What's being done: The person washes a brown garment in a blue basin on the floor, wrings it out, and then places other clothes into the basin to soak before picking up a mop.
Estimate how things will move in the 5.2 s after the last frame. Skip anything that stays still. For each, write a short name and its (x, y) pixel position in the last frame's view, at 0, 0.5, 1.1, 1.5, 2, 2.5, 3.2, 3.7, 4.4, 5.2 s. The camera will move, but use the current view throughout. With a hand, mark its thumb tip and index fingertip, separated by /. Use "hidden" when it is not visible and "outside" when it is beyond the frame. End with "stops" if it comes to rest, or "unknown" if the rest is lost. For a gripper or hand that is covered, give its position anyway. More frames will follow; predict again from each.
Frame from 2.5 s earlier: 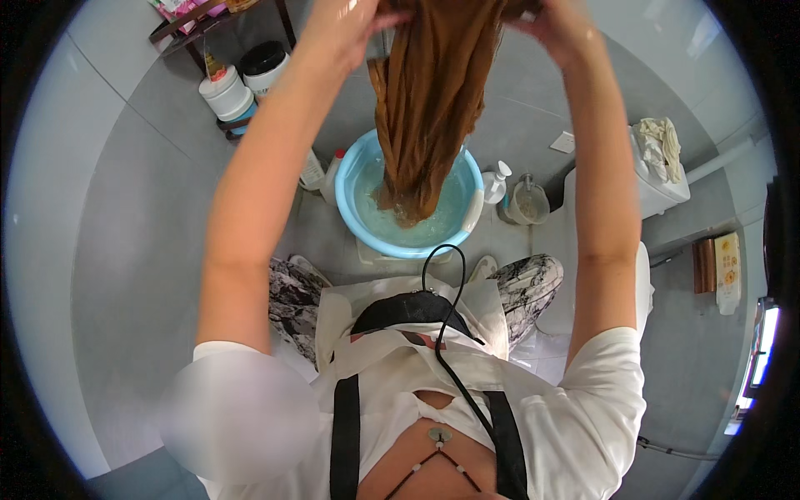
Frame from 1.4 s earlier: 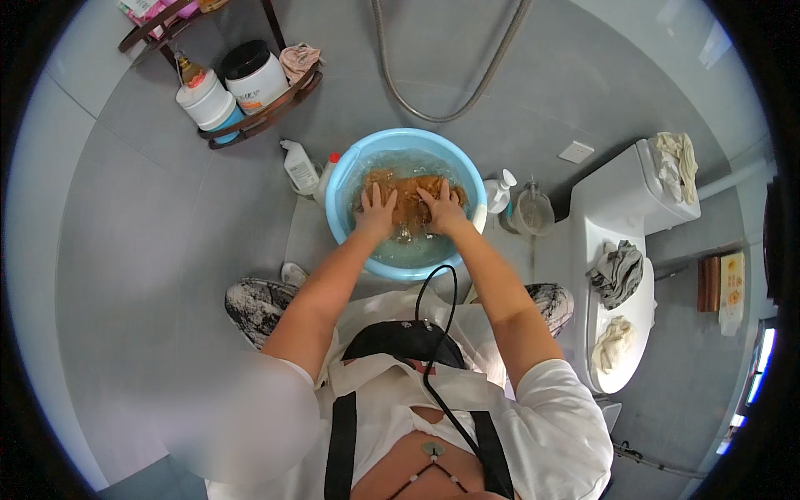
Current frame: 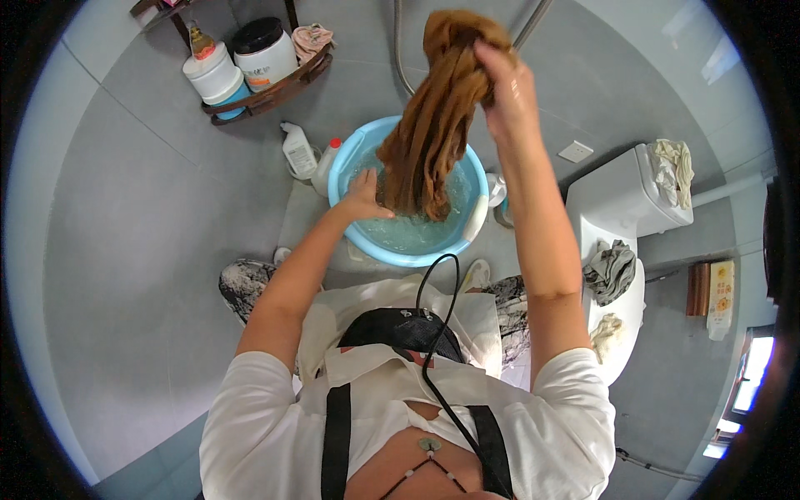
brown garment: (438, 112) (442, 90) (400, 195) (395, 192) (418, 177) (429, 182) (415, 199) (404, 203) (403, 204) (400, 195)
left hand: (390, 218)/(373, 169) (405, 179)/(406, 165) (378, 180)/(369, 170) (399, 171)/(402, 160) (394, 176)/(394, 139) (390, 170)/(397, 175) (383, 179)/(370, 167) (384, 186)/(374, 178) (402, 150)/(416, 157) (383, 163)/(374, 161)
right hand: (483, 45)/(477, 38) outside (430, 167)/(439, 158) (416, 192)/(427, 140) (438, 158)/(435, 123) (459, 144)/(459, 117) (412, 201)/(413, 165) (415, 200)/(415, 186) (399, 192)/(403, 183) (423, 199)/(414, 170)

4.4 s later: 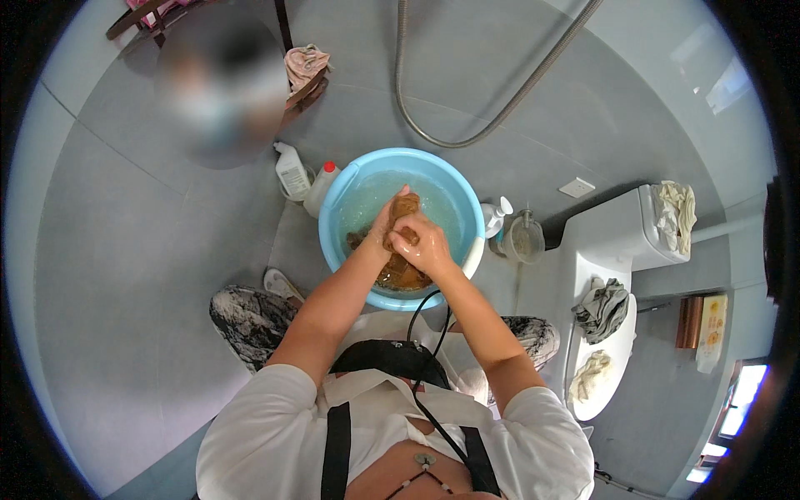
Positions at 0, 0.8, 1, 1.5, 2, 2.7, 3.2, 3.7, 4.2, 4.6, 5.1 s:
brown garment: (399, 247) (397, 231) (397, 237) (401, 234) (412, 243) (400, 244) (401, 243) (404, 246) (397, 235) (394, 237) (412, 231)
left hand: (401, 188)/(415, 196) (381, 198)/(372, 194) (385, 203)/(377, 197) (385, 175)/(404, 179) (408, 198)/(415, 203) (373, 191)/(375, 196) (390, 181)/(404, 183) (400, 200)/(410, 202) (381, 189)/(368, 183) (372, 209)/(376, 187) (387, 227)/(381, 189)
right hand: (395, 237)/(400, 227) (420, 236)/(413, 205) (418, 235)/(412, 212) (406, 244)/(401, 211) (428, 204)/(432, 202) (417, 229)/(426, 220) (401, 237)/(405, 206) (418, 209)/(420, 207) (428, 226)/(440, 213) (423, 238)/(431, 225) (428, 201)/(421, 193)

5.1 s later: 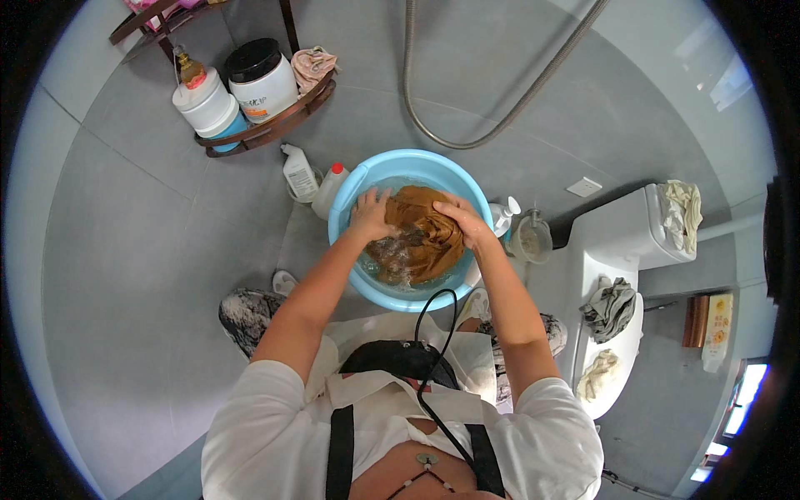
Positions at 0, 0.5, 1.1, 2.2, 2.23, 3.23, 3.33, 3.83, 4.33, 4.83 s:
brown garment: (420, 234) (422, 226) (413, 242) (408, 243) (408, 243) (435, 225) (437, 224) (418, 240) (416, 244) (423, 243)
left hand: (396, 229)/(389, 192) (393, 194)/(398, 177) (405, 185)/(418, 190) (390, 221)/(374, 195) (390, 217)/(375, 195) (400, 184)/(423, 190) (396, 181)/(423, 186) (404, 198)/(400, 198) (404, 195)/(403, 194) (396, 196)/(415, 203)
right hand: (436, 203)/(428, 196) (462, 187)/(452, 189) (417, 207)/(424, 196) (428, 240)/(433, 216) (429, 237)/(433, 214) (467, 231)/(454, 191) (467, 228)/(459, 191) (431, 221)/(448, 213) (432, 221)/(434, 211) (448, 221)/(452, 197)

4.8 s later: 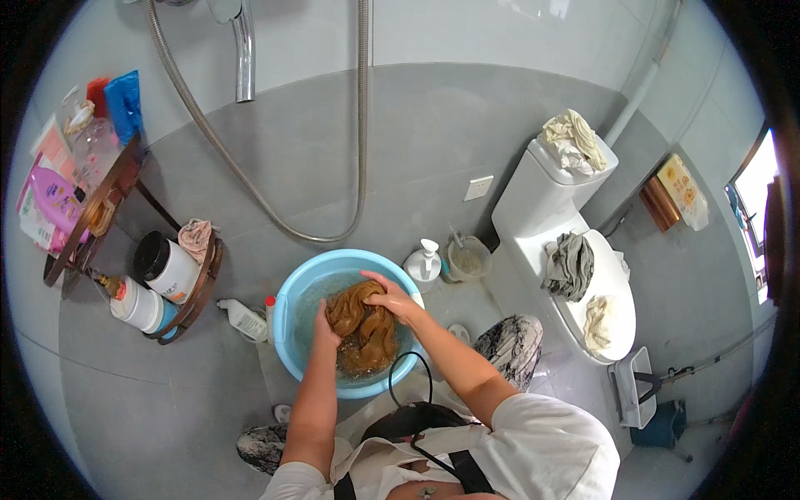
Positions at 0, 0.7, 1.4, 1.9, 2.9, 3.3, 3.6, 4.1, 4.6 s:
brown garment: (362, 325) (366, 328) (346, 336) (357, 324) (359, 323) (351, 316) (357, 326) (359, 328) (349, 317)
left hand: (321, 298)/(340, 294) (331, 302)/(334, 300) (335, 287)/(346, 289) (308, 298)/(310, 301) (319, 303)/(311, 300) (302, 287)/(293, 280) (336, 322)/(329, 298) (330, 306)/(323, 297) (299, 300)/(322, 288)
right hand: (366, 299)/(360, 276) (378, 295)/(382, 286) (339, 320)/(343, 311) (369, 285)/(378, 278) (365, 281)/(371, 278) (370, 282)/(371, 266) (368, 317)/(360, 288) (369, 312)/(365, 296) (351, 294)/(339, 269)

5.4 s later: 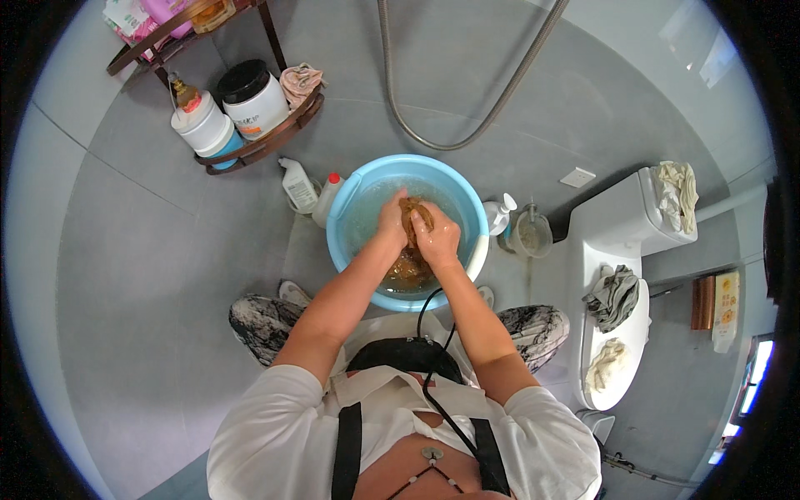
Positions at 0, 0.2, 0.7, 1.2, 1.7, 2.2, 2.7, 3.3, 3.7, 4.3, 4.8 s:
brown garment: (410, 244) (417, 235) (411, 237) (408, 246) (408, 233) (413, 223) (406, 237) (407, 243) (402, 236) (412, 240) (413, 239)
left hand: (403, 187)/(415, 193) (382, 192)/(393, 202) (390, 209)/(369, 193) (395, 229)/(380, 211) (387, 181)/(395, 185) (404, 161)/(417, 165) (387, 237)/(392, 204) (381, 200)/(374, 201) (382, 185)/(395, 186) (402, 200)/(406, 195) (408, 236)/(420, 231)
right hand: (415, 213)/(421, 204) (451, 200)/(454, 194) (445, 201)/(456, 195) (418, 231)/(434, 206) (440, 233)/(440, 203) (427, 221)/(435, 202) (428, 241)/(427, 205) (426, 222)/(418, 201) (401, 246)/(399, 211) (440, 205)/(450, 196) (445, 196)/(425, 209)

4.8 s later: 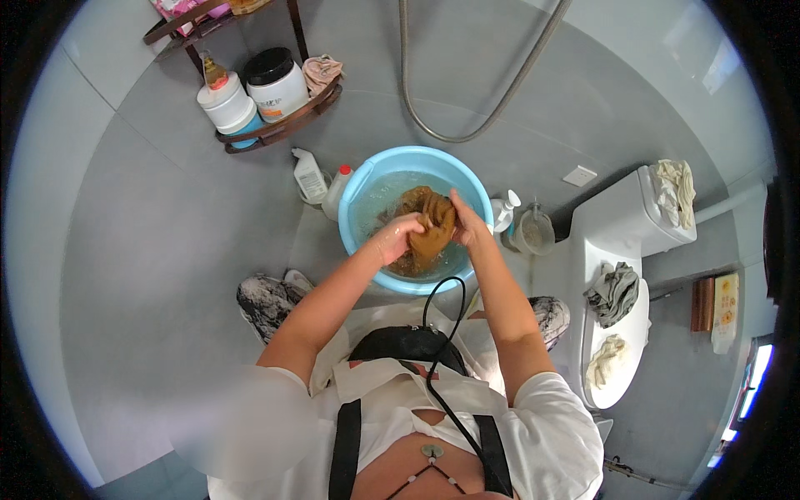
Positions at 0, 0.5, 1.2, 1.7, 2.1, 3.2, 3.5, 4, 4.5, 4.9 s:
brown garment: (421, 227) (438, 204) (442, 191) (420, 210) (417, 228) (411, 227) (415, 236) (414, 224) (411, 229) (420, 225)
left hand: (417, 223)/(429, 219) (387, 197)/(389, 171) (411, 203)/(403, 178) (394, 207)/(381, 184) (407, 221)/(397, 188) (392, 208)/(379, 183) (393, 223)/(397, 194) (393, 199)/(392, 186) (400, 181)/(420, 184) (418, 188)/(417, 189)
right hand: (453, 188)/(433, 200) (484, 161)/(446, 154) (495, 159)/(457, 142) (449, 192)/(449, 190) (434, 216)/(443, 199) (430, 216)/(440, 189) (434, 232)/(436, 203) (423, 203)/(429, 181) (405, 207)/(413, 192) (449, 188)/(457, 182)

